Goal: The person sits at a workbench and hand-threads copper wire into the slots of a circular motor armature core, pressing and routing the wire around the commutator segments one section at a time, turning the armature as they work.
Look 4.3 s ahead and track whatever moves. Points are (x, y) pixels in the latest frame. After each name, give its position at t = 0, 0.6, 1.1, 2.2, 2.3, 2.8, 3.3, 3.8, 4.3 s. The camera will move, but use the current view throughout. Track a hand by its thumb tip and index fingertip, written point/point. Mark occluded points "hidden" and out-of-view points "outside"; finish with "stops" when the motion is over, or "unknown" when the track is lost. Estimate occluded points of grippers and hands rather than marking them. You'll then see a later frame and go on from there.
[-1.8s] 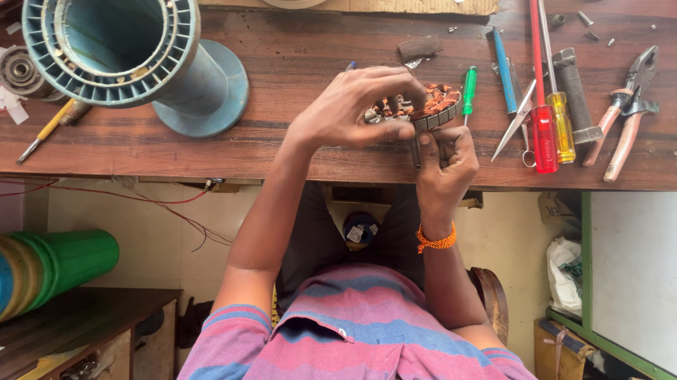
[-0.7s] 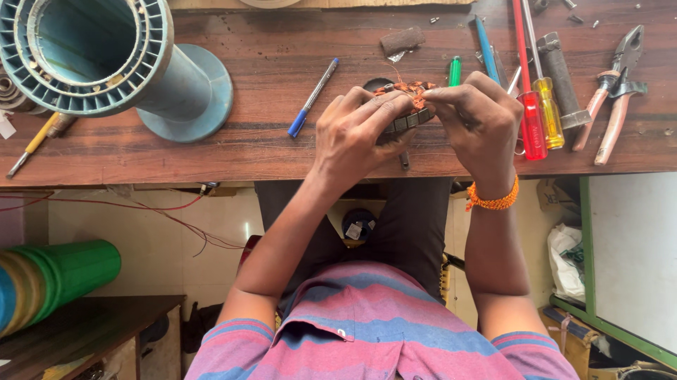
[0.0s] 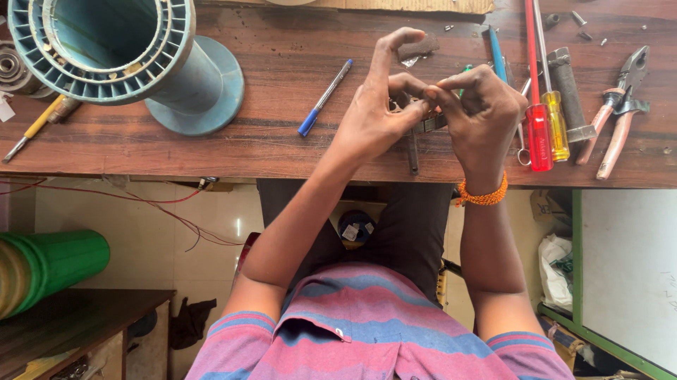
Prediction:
left hand: (431, 108)/(416, 34) (403, 115)/(409, 55) (420, 146)/(430, 87) (425, 140)/(429, 107) (431, 142)/(428, 105) (422, 104)/(432, 87) (417, 110)/(419, 100) (404, 116)/(411, 107) (446, 139)/(441, 100)
right hand: (429, 83)/(445, 83) (412, 142)/(420, 149) (424, 138)/(430, 144) (435, 92)/(442, 86) (430, 88)/(441, 83) (430, 97)/(446, 99) (430, 121)/(444, 122) (410, 147)/(424, 152) (438, 132)/(441, 136)

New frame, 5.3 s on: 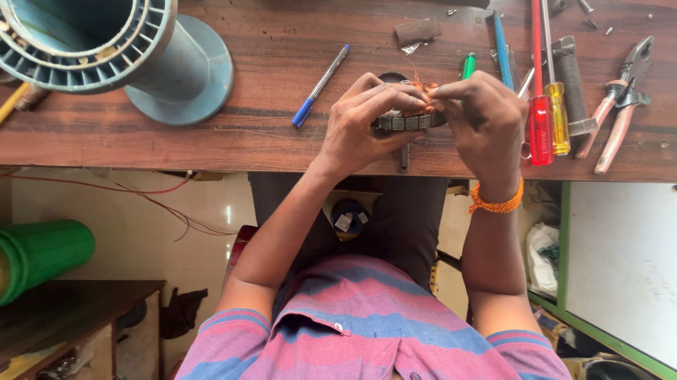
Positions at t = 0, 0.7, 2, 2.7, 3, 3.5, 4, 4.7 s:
circular motor armature with copper windings: (406, 108) (410, 107) (421, 109) (409, 111) (407, 111) (407, 112) (414, 108) (412, 109)
left hand: (421, 135)/(421, 104) (432, 105)/(433, 79) (424, 138)/(434, 102) (414, 135)/(425, 103) (411, 138)/(423, 103) (427, 109)/(426, 84) (404, 113)/(412, 101) (399, 111)/(407, 101)
right hand: (441, 95)/(440, 91) (433, 82)/(446, 81) (445, 128)/(451, 128) (442, 108)/(448, 104) (433, 98)/(441, 93) (423, 87)/(443, 82) (409, 137)/(424, 140) (399, 146)/(412, 154)

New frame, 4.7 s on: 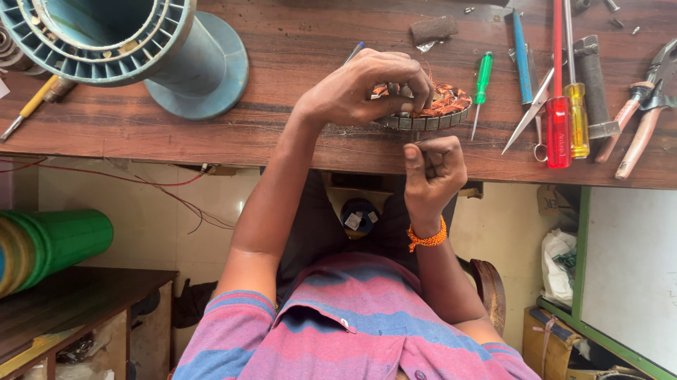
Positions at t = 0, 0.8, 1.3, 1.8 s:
circular motor armature with copper windings: (424, 107) (426, 109) (441, 109) (434, 113)
left hand: (410, 109)/(419, 99) (411, 109)/(426, 100) (463, 138)/(464, 102) (442, 140)/(445, 107)
right hand: (410, 144)/(423, 152) (435, 136)/(444, 147) (458, 130)/(461, 133) (506, 133)/(512, 136)

